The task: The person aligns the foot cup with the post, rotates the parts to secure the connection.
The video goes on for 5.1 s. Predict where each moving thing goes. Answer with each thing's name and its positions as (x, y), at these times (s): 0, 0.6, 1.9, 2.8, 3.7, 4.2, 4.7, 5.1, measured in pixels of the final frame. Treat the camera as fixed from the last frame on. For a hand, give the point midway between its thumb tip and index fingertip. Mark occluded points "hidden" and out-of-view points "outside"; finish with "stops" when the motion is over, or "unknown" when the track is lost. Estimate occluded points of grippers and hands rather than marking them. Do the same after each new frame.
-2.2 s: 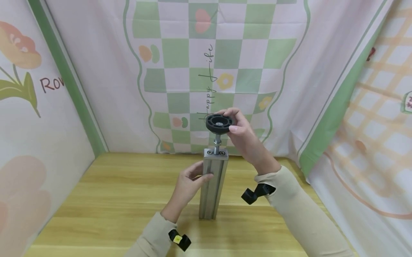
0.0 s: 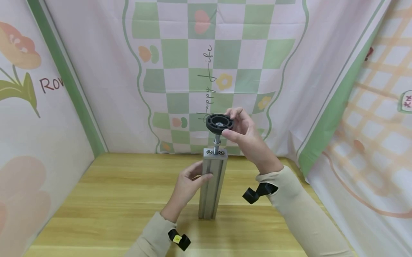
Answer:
right hand: (234, 124) (231, 114) (234, 125) (231, 116) (231, 121) (232, 114) (232, 118) (233, 125)

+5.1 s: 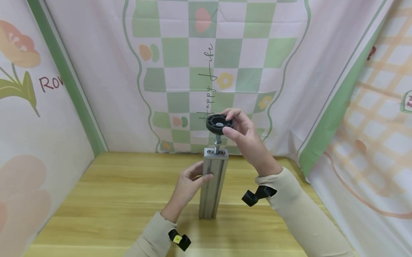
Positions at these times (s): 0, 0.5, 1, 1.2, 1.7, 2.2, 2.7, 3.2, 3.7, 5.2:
right hand: (234, 125) (231, 111) (231, 116) (231, 117) (233, 122) (232, 115) (232, 114) (234, 121) stops

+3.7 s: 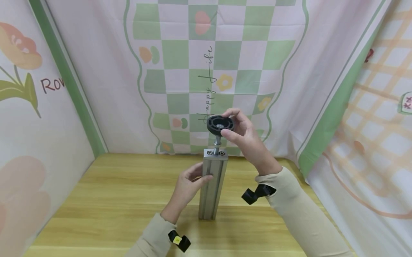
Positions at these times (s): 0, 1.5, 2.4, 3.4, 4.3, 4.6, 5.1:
right hand: (231, 124) (233, 123) (232, 115) (234, 125) (232, 118) (233, 122) (233, 127)

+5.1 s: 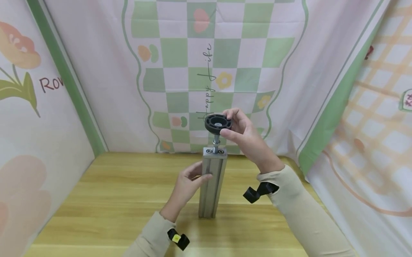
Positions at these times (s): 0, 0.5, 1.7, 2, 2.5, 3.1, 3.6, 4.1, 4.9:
right hand: (232, 126) (229, 115) (231, 121) (232, 111) (231, 114) (235, 122) (232, 120) (231, 116) (232, 124)

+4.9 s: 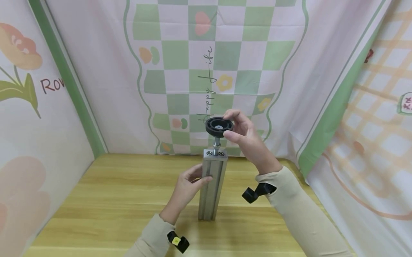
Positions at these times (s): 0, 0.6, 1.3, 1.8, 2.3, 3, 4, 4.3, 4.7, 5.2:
right hand: (233, 126) (232, 115) (230, 123) (232, 115) (231, 119) (232, 125) (234, 123) (235, 127) (230, 118) (230, 121)

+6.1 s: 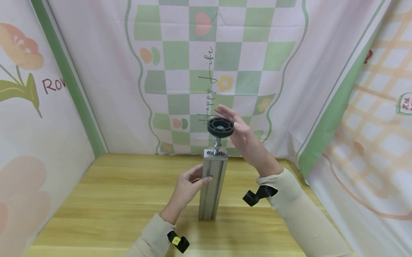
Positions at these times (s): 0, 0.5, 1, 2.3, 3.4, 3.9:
right hand: (232, 114) (230, 118) (231, 125) (229, 121) (233, 114) (231, 120)

